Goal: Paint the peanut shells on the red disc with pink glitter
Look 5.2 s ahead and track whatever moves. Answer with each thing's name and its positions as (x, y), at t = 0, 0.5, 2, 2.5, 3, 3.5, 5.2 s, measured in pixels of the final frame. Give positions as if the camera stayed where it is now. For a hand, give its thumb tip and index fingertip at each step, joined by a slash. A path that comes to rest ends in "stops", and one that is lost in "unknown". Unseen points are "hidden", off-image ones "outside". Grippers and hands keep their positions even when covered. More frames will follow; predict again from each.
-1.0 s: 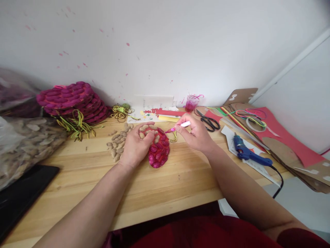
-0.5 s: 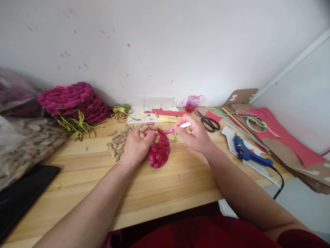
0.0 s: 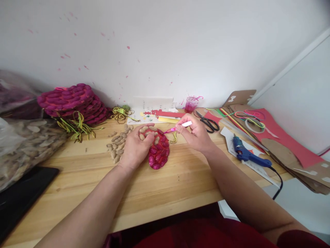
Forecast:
white and pink glitter brush pen: (178, 127) (177, 127) (179, 126) (179, 127) (179, 127) (182, 124) (210, 98)
left hand: (156, 132)/(154, 125) (156, 132)/(154, 125) (156, 133)/(155, 124) (156, 132)/(155, 124) (156, 132)/(155, 124) (157, 131)/(154, 123) (152, 126)/(153, 132)
right hand: (176, 125)/(179, 127) (175, 126)/(176, 128) (176, 125)/(179, 127) (176, 125)/(180, 126) (176, 125)/(179, 127) (180, 121)/(183, 123) (205, 94)/(207, 98)

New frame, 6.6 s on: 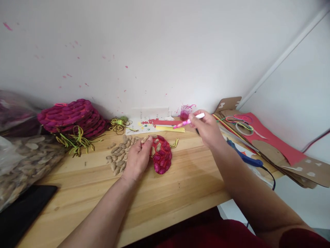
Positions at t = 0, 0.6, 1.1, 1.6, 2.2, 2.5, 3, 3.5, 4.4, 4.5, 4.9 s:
white and pink glitter brush pen: (189, 121) (178, 141) (180, 141) (179, 144) (179, 140) (178, 139) (179, 142) (180, 145) (168, 142) (167, 140) (171, 140)
left hand: (153, 136)/(153, 146) (156, 138)/(156, 146) (156, 137)/(158, 143) (156, 137)/(158, 142) (156, 138)/(155, 148) (156, 138)/(155, 148) (156, 138)/(155, 148) (157, 139)/(158, 137) (154, 137)/(156, 132) stops
right hand: (190, 113)/(193, 118) (177, 140)/(179, 141) (178, 142)/(177, 141) (175, 143)/(178, 144) (178, 137)/(179, 138) (178, 136)/(179, 137) (178, 141)/(178, 142) (178, 146)/(178, 145) (162, 143)/(165, 145) (161, 142)/(164, 144) (165, 141)/(168, 142)

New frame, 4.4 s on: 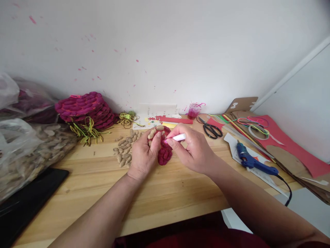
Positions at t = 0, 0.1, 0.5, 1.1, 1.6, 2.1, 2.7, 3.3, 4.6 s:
white and pink glitter brush pen: (174, 138) (173, 137) (177, 137) (178, 138) (182, 132) (182, 133) (182, 133) (182, 135) (172, 146)
left hand: (160, 133)/(162, 128) (159, 132)/(161, 128) (161, 133)/(163, 128) (160, 133)/(161, 128) (161, 134)/(163, 129) (162, 134)/(165, 129) (162, 134)/(163, 129) (163, 134)/(164, 129) (155, 132)/(158, 134)
right hand: (168, 139)/(171, 142) (167, 138)/(170, 140) (172, 138)/(174, 139) (174, 137)/(175, 139) (177, 131)/(179, 133) (177, 132)/(179, 135) (179, 131)/(180, 133) (178, 137)/(177, 138) (169, 149)/(169, 151)

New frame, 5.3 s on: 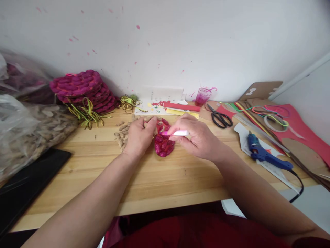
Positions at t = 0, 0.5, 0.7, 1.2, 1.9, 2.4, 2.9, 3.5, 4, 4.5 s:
white and pink glitter brush pen: (175, 133) (178, 131) (175, 132) (180, 128) (180, 126) (177, 130) (181, 127) (182, 126) (187, 123) (187, 123)
right hand: (171, 136)/(171, 137) (172, 134)/(172, 137) (171, 135)/(171, 136) (174, 131)/(173, 134) (174, 127)/(175, 129) (172, 132)/(173, 135) (176, 130)/(176, 132) (180, 126)/(180, 126) (182, 124)/(183, 125) (182, 124)/(184, 124)

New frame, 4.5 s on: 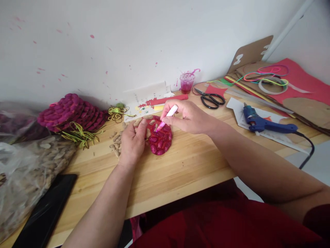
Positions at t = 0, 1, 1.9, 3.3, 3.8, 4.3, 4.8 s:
white and pink glitter brush pen: (167, 118) (168, 117) (167, 118) (192, 71) (193, 70) (184, 93) (173, 120)
right hand: (162, 120)/(165, 119) (163, 119)/(167, 117) (162, 117)/(166, 116) (186, 74)/(190, 75) (188, 74)/(191, 74) (180, 82)/(185, 87) (168, 118)/(172, 119)

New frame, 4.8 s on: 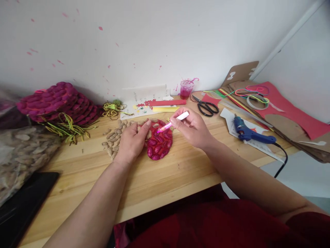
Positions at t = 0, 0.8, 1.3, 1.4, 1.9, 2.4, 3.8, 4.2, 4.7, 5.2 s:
right hand: (169, 120)/(172, 121) (170, 122)/(171, 124) (168, 125)/(170, 127) (168, 126)/(170, 127) (169, 124)/(172, 126) (169, 125)/(172, 127) (174, 122)/(178, 123) stops

